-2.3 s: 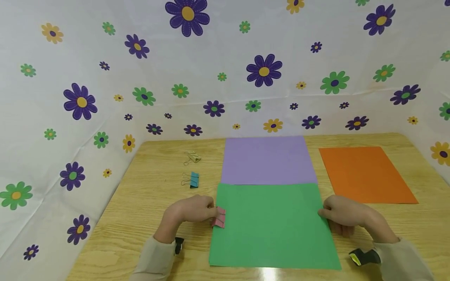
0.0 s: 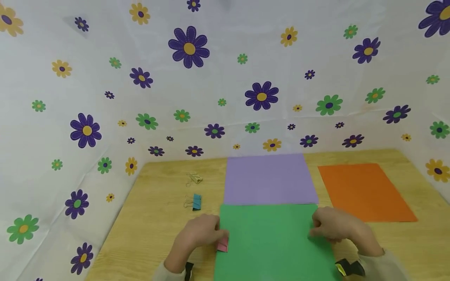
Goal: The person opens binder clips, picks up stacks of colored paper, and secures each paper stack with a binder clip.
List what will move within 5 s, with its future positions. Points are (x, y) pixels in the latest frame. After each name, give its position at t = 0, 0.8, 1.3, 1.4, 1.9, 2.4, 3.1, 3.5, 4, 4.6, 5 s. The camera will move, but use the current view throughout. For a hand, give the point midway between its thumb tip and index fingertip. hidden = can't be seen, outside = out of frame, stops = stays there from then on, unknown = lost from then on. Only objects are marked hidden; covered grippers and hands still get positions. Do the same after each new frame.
left hand: (216, 229) (213, 236) (211, 236) (210, 236) (201, 230) (201, 225) (199, 223) (199, 221) (197, 219) stops
right hand: (302, 230) (301, 237) (298, 232) (298, 232) (291, 216) (284, 173) (281, 163) (284, 168) stops

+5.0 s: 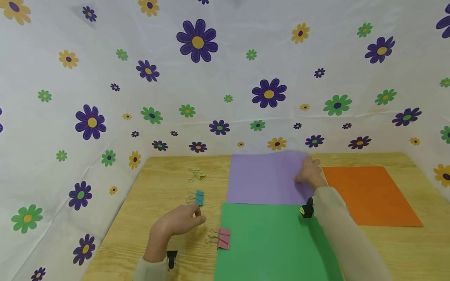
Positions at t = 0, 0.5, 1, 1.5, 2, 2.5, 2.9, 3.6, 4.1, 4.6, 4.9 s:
purple paper stack: (271, 178) (270, 178) (271, 178) (270, 178) (271, 179) (271, 179) (272, 177) (274, 175) (276, 169) (283, 165) (285, 164)
blue binder clip: (199, 198) (199, 198) (199, 198) (198, 199) (197, 200) (194, 195) (191, 183) (176, 174) (180, 173) (182, 172) (178, 168)
left hand: (198, 214) (189, 208) (186, 184) (185, 190) (184, 193) (179, 189) (178, 183) (166, 179) (170, 176) (170, 175) (168, 173)
right hand: (290, 167) (289, 167) (288, 170) (287, 174) (292, 172) (297, 170) (295, 169) (297, 163) (299, 158) (308, 158) (313, 158)

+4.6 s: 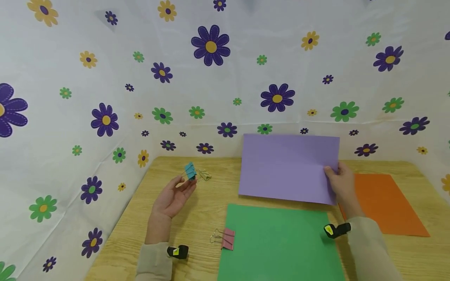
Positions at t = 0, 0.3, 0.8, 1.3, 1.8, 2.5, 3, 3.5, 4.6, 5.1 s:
purple paper stack: (289, 168) (292, 167) (293, 165) (298, 161) (302, 160) (299, 164) (299, 164) (300, 163) (298, 165) (297, 167)
blue binder clip: (191, 171) (187, 167) (199, 162) (202, 164) (200, 163) (198, 162) (200, 159) (203, 163) (217, 171) (221, 174)
left hand: (178, 174) (176, 172) (184, 165) (186, 166) (191, 163) (187, 166) (192, 163) (195, 167) (205, 171) (207, 174)
right hand: (315, 163) (319, 163) (319, 161) (327, 158) (332, 159) (329, 159) stops

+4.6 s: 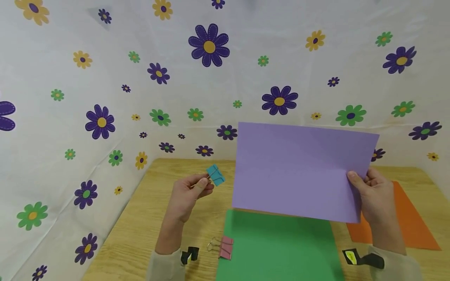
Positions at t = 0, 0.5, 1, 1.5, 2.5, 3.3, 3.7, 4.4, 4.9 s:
purple paper stack: (300, 171) (299, 173) (298, 176) (298, 178) (297, 181) (294, 186) stops
blue binder clip: (215, 176) (219, 179) (222, 180) (223, 180) (226, 182) (230, 187) stops
left hand: (203, 176) (205, 178) (207, 178) (208, 179) (210, 183) stops
right hand: (334, 166) (332, 167) (330, 166) (329, 166) (327, 169) (323, 169) stops

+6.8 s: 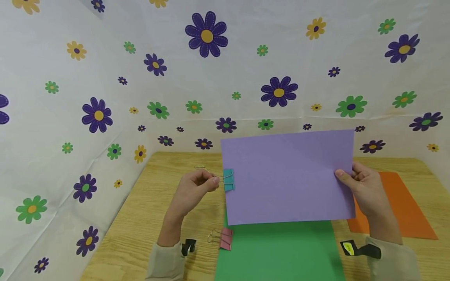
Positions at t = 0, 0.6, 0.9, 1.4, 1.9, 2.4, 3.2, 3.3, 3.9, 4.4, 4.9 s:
purple paper stack: (289, 177) (289, 176) (290, 176) (291, 178) (289, 177) (285, 176) (283, 168) (281, 168) (278, 168) (281, 171) (280, 173)
blue binder clip: (229, 180) (228, 178) (228, 178) (229, 185) (226, 179) (224, 176) (227, 166) (227, 166) (230, 164) (234, 167) (235, 168)
left hand: (211, 180) (211, 180) (210, 181) (211, 187) (208, 179) (206, 175) (210, 166) (210, 165) (213, 162) (218, 165) (220, 167)
right hand: (320, 165) (322, 166) (322, 166) (323, 165) (321, 166) (317, 166) (313, 160) (312, 160) (305, 162) (306, 166) (305, 167)

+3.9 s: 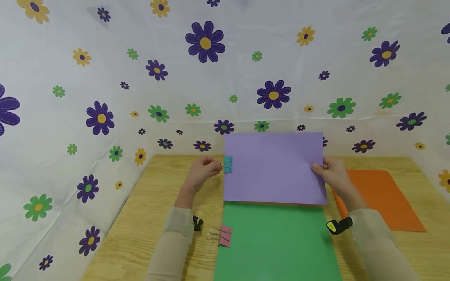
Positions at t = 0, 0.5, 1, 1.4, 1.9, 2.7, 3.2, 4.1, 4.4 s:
purple paper stack: (274, 168) (277, 171) (276, 172) (275, 173) (275, 174) (275, 177) (275, 177) (273, 178) (271, 178)
blue binder clip: (228, 165) (232, 167) (233, 168) (233, 171) (234, 172) (235, 171) (235, 172) stops
left hand: (212, 163) (216, 166) stops
right hand: (300, 161) (300, 165) (300, 166) (299, 169) (299, 170) (300, 167) (300, 170) (297, 171) (297, 175)

